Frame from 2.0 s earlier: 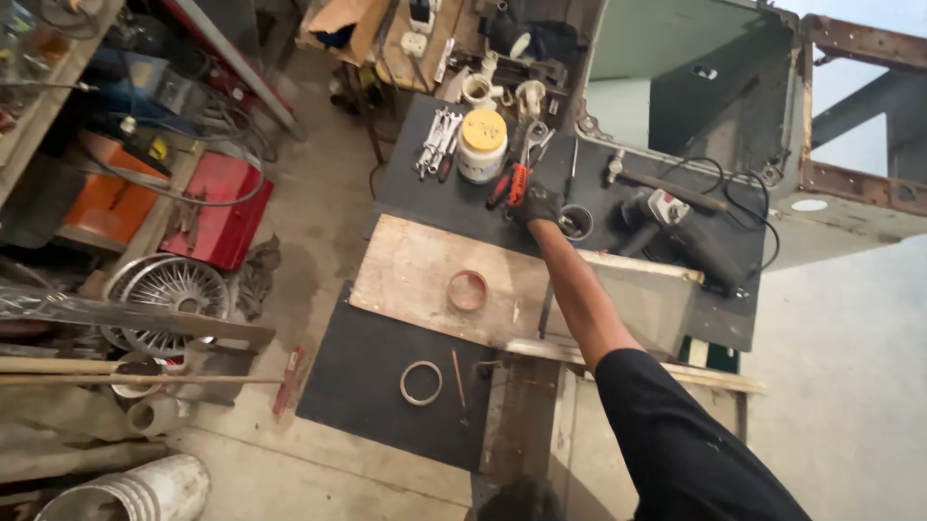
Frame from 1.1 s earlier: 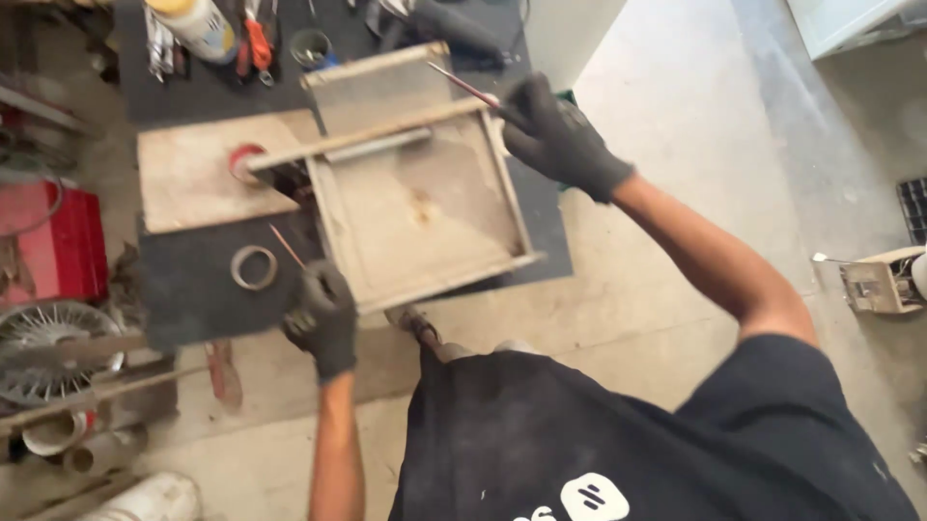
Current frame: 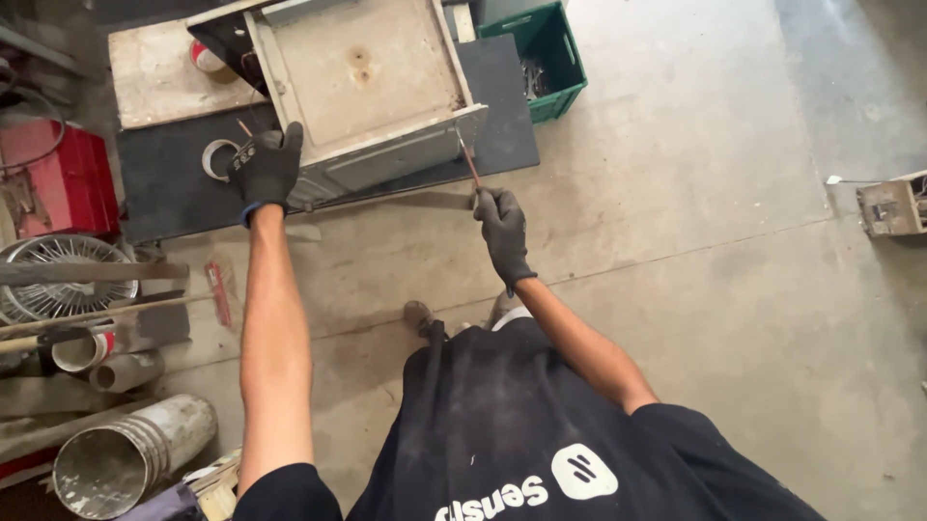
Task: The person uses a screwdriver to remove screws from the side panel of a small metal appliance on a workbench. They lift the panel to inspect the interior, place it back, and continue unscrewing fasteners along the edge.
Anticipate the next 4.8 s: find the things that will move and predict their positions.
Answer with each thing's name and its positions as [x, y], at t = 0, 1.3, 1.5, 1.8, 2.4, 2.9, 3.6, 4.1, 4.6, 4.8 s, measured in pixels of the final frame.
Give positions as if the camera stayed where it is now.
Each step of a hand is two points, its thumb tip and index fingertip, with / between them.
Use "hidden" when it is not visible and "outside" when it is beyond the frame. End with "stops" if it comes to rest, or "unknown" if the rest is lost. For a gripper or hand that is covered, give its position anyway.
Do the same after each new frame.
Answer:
left hand: [299, 123]/[294, 154] [299, 123]/[290, 151] [298, 123]/[291, 152] [299, 124]/[291, 152] [297, 126]/[293, 154] [296, 126]/[292, 154] [423, 139]/[399, 105] [472, 150]/[452, 113] [472, 152]/[448, 119] [467, 154]/[441, 123]
right hand: [486, 195]/[481, 201] [482, 197]/[476, 199] [482, 197]/[476, 197] [483, 192]/[471, 187] [475, 184]/[465, 169] [473, 183]/[468, 169] [476, 184]/[463, 159] [474, 174]/[467, 145] [460, 174]/[461, 160] [472, 173]/[474, 166]

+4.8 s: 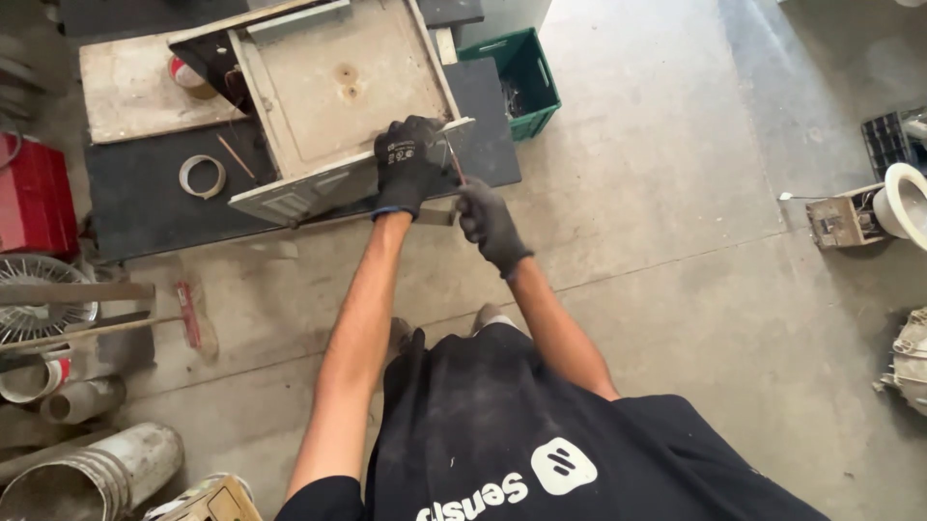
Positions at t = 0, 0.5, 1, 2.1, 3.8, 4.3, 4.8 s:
red-shafted screwdriver: [459, 174] [460, 172] [467, 182] stops
left hand: [458, 171]/[432, 142] [462, 177]/[444, 131] [472, 173]/[464, 178] [472, 178]/[475, 183] [466, 169]/[464, 178] stops
right hand: [465, 189]/[467, 182] [462, 191]/[464, 186] [481, 190]/[477, 199] [492, 215]/[474, 220] [476, 202]/[468, 211] [471, 207]/[461, 217] [463, 209]/[471, 204]

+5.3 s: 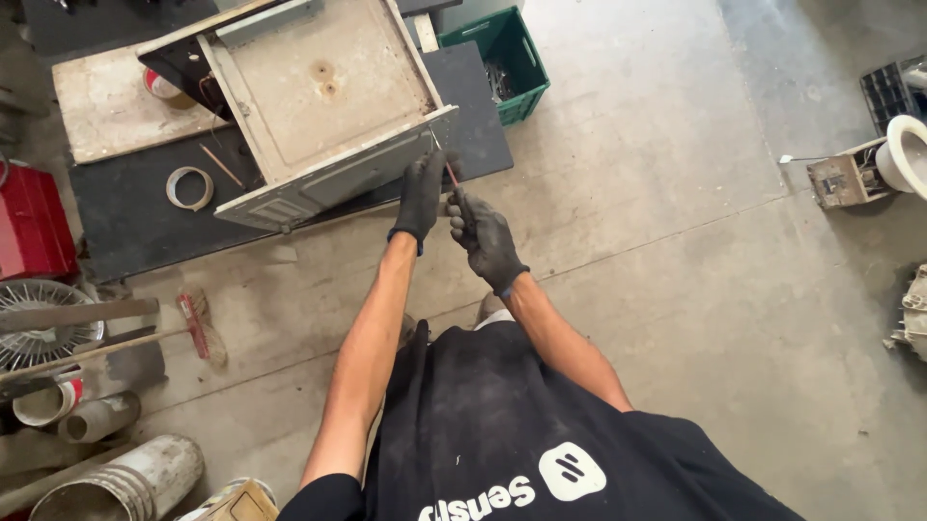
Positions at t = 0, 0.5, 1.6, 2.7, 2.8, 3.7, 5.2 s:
red-shafted screwdriver: [453, 178] [449, 184] [449, 182] [452, 175] [459, 169] [454, 182] [447, 201]
left hand: [448, 152]/[456, 160] [445, 161]/[443, 161] [450, 160]/[452, 169] [459, 161]/[460, 170] [465, 157]/[467, 164] [451, 155]/[453, 161] [400, 190]/[400, 172]
right hand: [463, 192]/[451, 197] [464, 201]/[445, 208] [457, 196]/[455, 197] [454, 198]/[462, 202] [466, 192]/[478, 193] [478, 196]/[456, 201] [461, 222]/[472, 213]

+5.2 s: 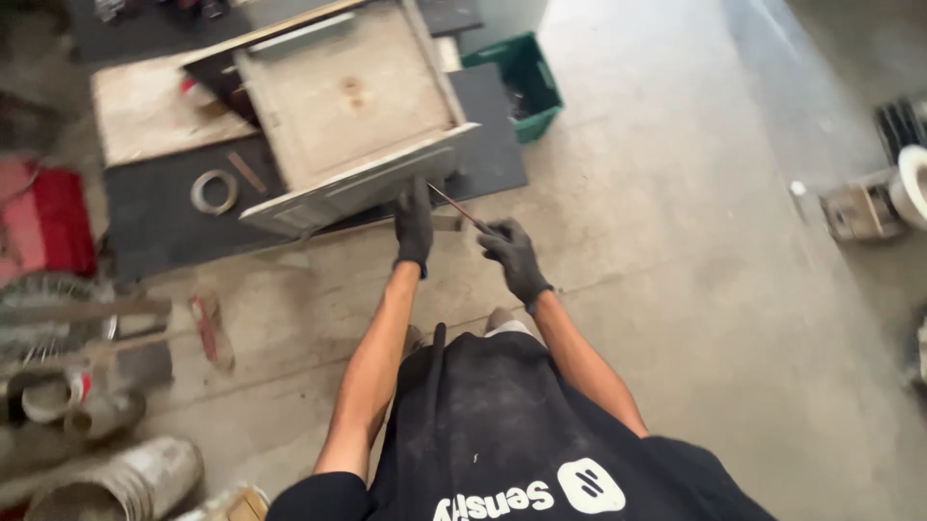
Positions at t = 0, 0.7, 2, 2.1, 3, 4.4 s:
red-shafted screwdriver: [466, 214] [473, 238] [500, 265] [476, 292] [400, 322] [412, 398]
thin beige tape roll: [214, 192] [214, 192] [208, 74] [210, 63] [170, 20] [170, 20]
brown tape roll with red core: [198, 94] [198, 94] [193, 75] [197, 64] [141, 54] [141, 54]
left hand: [419, 201]/[421, 184] [214, 214]/[226, 219] [209, 98]/[214, 90] [210, 94]/[214, 86] [192, 162]/[203, 149] [166, 433]/[171, 421]
right hand: [479, 235]/[490, 227] [485, 264]/[496, 256] [495, 279]/[499, 274] [474, 302]/[478, 295] [393, 330]/[402, 328] [417, 405]/[411, 418]

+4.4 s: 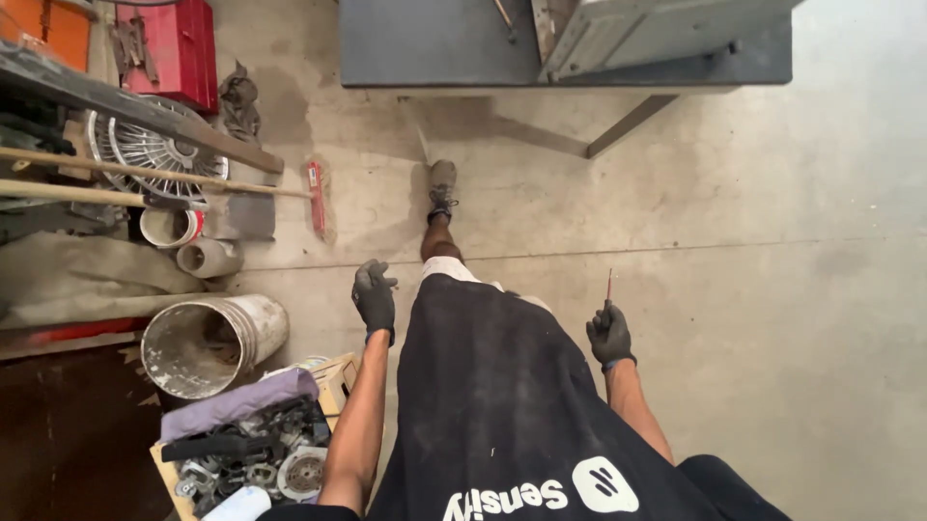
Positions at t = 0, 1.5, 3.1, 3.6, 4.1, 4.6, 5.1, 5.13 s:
red-shafted screwdriver: [608, 295] [640, 209] outside outside outside outside hidden hidden
metal toaster oven chassis: [652, 32] [652, 32] outside outside outside outside outside outside
left hand: [375, 267]/[376, 259] outside [539, 67]/[531, 63] [547, 85]/[531, 91] outside/[587, 9] [579, 6]/[572, 14] [575, 14]/[570, 24] [575, 14]/[570, 24]
right hand: [611, 303]/[607, 314] [636, 218]/[630, 218] outside outside outside outside outside outside

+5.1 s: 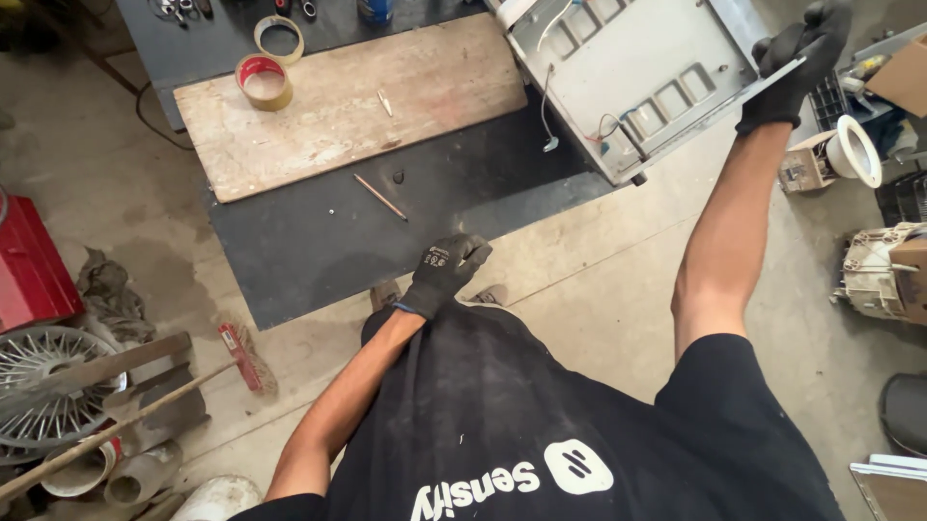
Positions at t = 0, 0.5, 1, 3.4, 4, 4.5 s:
metal toaster oven chassis: [632, 69] [638, 69] [624, 83] [652, 62] [642, 64] [612, 83]
wooden pencil: [381, 197] [381, 197] [381, 197] [380, 193] [345, 181] [310, 145]
left hand: [485, 250]/[482, 252] [490, 250]/[484, 248] [416, 215]/[402, 227] [412, 212]/[387, 219] [362, 183]/[348, 196] [325, 168]/[309, 173]
right hand: [830, 9]/[810, 30] [816, 17]/[814, 23] [833, 19]/[800, 36] outside [787, 31]/[793, 40] unknown

